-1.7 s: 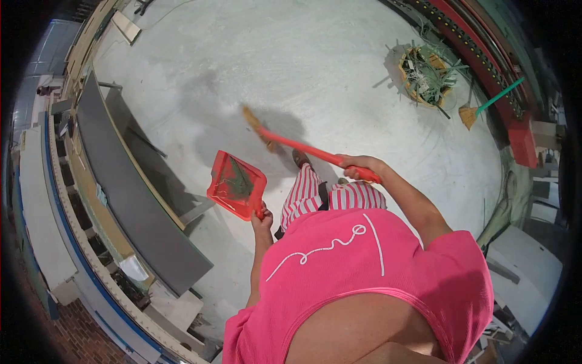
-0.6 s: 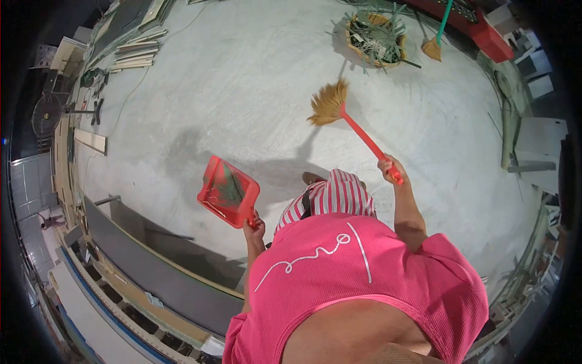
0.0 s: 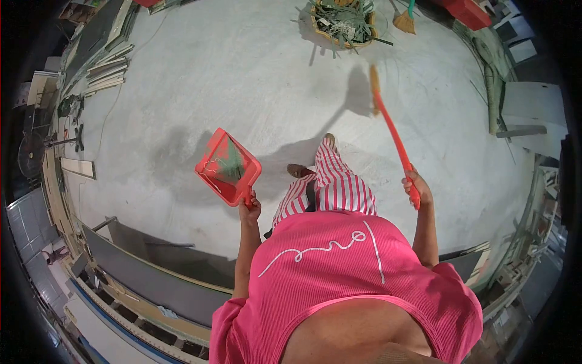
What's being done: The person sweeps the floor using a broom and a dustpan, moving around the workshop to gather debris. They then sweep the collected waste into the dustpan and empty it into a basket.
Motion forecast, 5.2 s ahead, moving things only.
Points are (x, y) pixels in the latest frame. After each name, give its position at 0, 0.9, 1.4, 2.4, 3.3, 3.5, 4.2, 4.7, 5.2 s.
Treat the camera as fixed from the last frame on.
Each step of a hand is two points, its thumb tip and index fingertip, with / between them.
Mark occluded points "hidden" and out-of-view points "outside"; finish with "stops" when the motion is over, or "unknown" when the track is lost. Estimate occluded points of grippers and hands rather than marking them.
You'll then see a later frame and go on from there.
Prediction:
red-handled straw broom: (390, 126) (355, 101) (421, 107) (357, 73) (343, 74) (352, 91) (398, 115) (365, 102) (367, 101)
red plastic dustpan: (228, 168) (238, 156) (243, 151) (258, 149) (258, 160) (260, 162) (254, 144) (260, 141) (256, 117)
left hand: (243, 195)/(250, 189) (252, 183)/(259, 176) (258, 179)/(265, 173) (275, 174)/(283, 167) (278, 186)/(285, 178) (279, 187)/(286, 179) (270, 173)/(277, 166) (273, 172)/(281, 166) (259, 148)/(268, 148)
right hand: (408, 169)/(407, 164) (381, 140)/(377, 134) (414, 130)/(414, 132) (385, 98)/(384, 93) (368, 95)/(364, 88) (385, 114)/(380, 106) (412, 137)/(412, 140) (380, 122)/(381, 124) (385, 133)/(384, 135)

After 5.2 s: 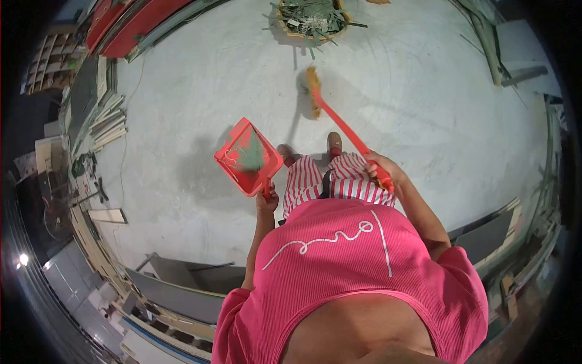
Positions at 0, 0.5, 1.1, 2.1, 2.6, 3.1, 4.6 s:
red-handled straw broom: (342, 125) (322, 151) (283, 126) (269, 123) (296, 129) (267, 121) (344, 131)
red plastic dustpan: (248, 157) (220, 144) (207, 137) (199, 151) (205, 147) stops
left hand: (259, 186)/(268, 182) (224, 174)/(232, 172) (210, 167)/(218, 164) (213, 176)/(218, 172) stops
right hand: (367, 154)/(366, 156) (332, 172)/(333, 183) (292, 139)/(293, 147) (300, 148)/(300, 146) (328, 166)/(328, 159) (300, 154)/(298, 151) (349, 170)/(354, 164)

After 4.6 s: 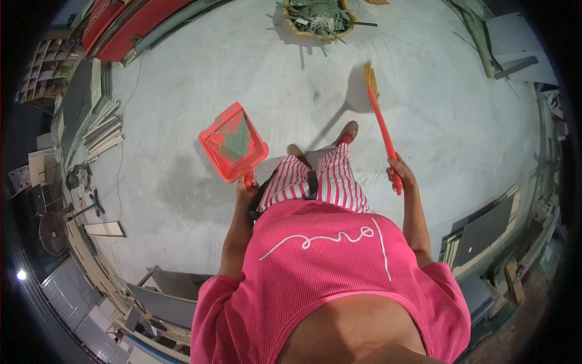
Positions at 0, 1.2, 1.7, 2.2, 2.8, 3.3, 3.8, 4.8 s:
red-handled straw broom: (381, 122) (362, 139) (365, 136) (351, 113) (331, 120) (334, 96) (334, 128) (363, 113)
red plastic dustpan: (233, 143) (265, 129) (296, 120) (299, 119) (298, 125) (300, 125) (300, 128) (295, 128)
left hand: (239, 173)/(246, 168) (262, 156)/(267, 158) (295, 136)/(298, 138) (298, 132)/(300, 136) (300, 134)/(302, 136) (299, 141)/(302, 143) (299, 141)/(302, 144) (298, 146)/(300, 147)
right hand: (389, 159)/(390, 153) (380, 184)/(383, 181) (381, 167)/(385, 161) (380, 147)/(382, 137) (370, 132)/(367, 125) (357, 110)/(357, 103) (379, 145)/(376, 139) (399, 165)/(399, 161)

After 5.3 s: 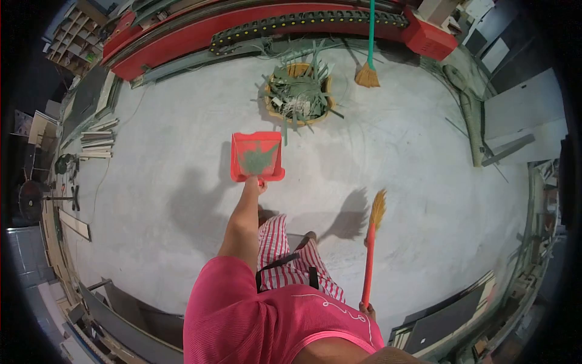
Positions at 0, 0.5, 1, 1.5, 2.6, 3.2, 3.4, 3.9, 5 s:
red-handled straw broom: (371, 244) (371, 139) (339, 104) (345, 94) (336, 108) (326, 102) (344, 106) (411, 157) (427, 119)
red plastic dustpan: (256, 157) (276, 67) (284, 55) (281, 44) (278, 46) (289, 50) (293, 54) (313, 66) (327, 36)
left hand: (257, 175)/(260, 177) (271, 84)/(264, 86) (279, 72)/(275, 65) (274, 63)/(270, 56) (267, 62)/(262, 61) (280, 62)/(278, 63) (286, 68)/(285, 70) (317, 75)/(324, 77) (334, 42)/(336, 41)
right hand: (363, 303)/(363, 304) (347, 154)/(349, 159) (312, 64)/(324, 74) (312, 52)/(322, 62) (321, 67)/(325, 76) (333, 85)/(340, 84) (362, 97)/(368, 99) (446, 145)/(443, 149) (449, 74)/(449, 75)

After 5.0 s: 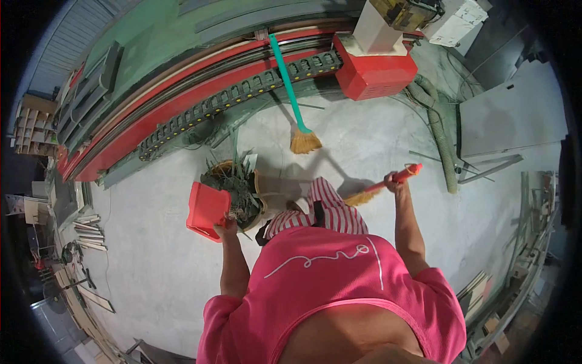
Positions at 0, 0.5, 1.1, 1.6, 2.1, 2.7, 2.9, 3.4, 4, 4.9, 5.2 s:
red-handled straw broom: (380, 186) (377, 128) (374, 119) (374, 119) hidden hidden hidden hidden hidden hidden hidden
red plastic dustpan: (208, 212) (221, 209) (261, 237) (298, 258) (320, 286) (411, 292) (411, 291) (394, 322) (368, 356) outside outside
green-handled straw broom: (292, 96) (292, 96) (292, 96) (300, 97) (316, 129) (305, 232) (306, 248) (280, 306) (279, 333) outside (252, 352)
left hand: (218, 218)/(220, 213) (230, 210)/(231, 208) (272, 247)/(270, 238) (311, 263)/(305, 257) (334, 281)/(327, 274) (406, 285)/(401, 284) (409, 285)/(403, 285) (395, 319)/(389, 319) (369, 353)/(363, 352) outside outside
right hand: (396, 171)/(396, 174) (393, 86)/(392, 86) (304, 88)/(302, 85) (291, 71)/(290, 70) (323, 117)/(321, 115) (319, 249)/(314, 246) (323, 256)/(317, 254) (292, 329)/(288, 326) (286, 360)/(284, 358) outside outside

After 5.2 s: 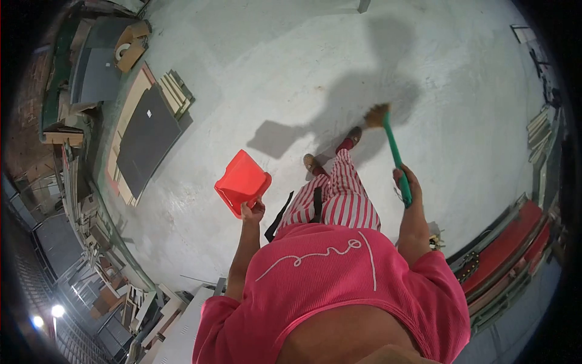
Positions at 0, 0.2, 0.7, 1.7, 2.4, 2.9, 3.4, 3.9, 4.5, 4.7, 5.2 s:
red plastic dustpan: (243, 183) (254, 151) (281, 97) (318, 16) (380, 1) outside outside outside outside outside outside
green-handled straw broom: (395, 149) (424, 168) (397, 105) (457, 113) (425, 12) (495, 94) (492, 43) (497, 44) (501, 19) outside (512, 42)
left hand: (247, 200)/(256, 196) (255, 173)/(264, 169) (280, 124)/(292, 121) (307, 29)/(315, 36) (372, 0)/(377, 12) outside/(422, 3) outside/(445, 2) outside outside outside outside
right hand: (403, 169)/(401, 171) (427, 180)/(425, 185) (403, 124)/(404, 131) (453, 119)/(451, 123) (430, 21)/(427, 23) (491, 96)/(490, 98) (492, 49)/(490, 50) (499, 51)/(498, 52) (502, 23)/(501, 24) (490, 3)/(489, 4) (515, 49)/(514, 50)

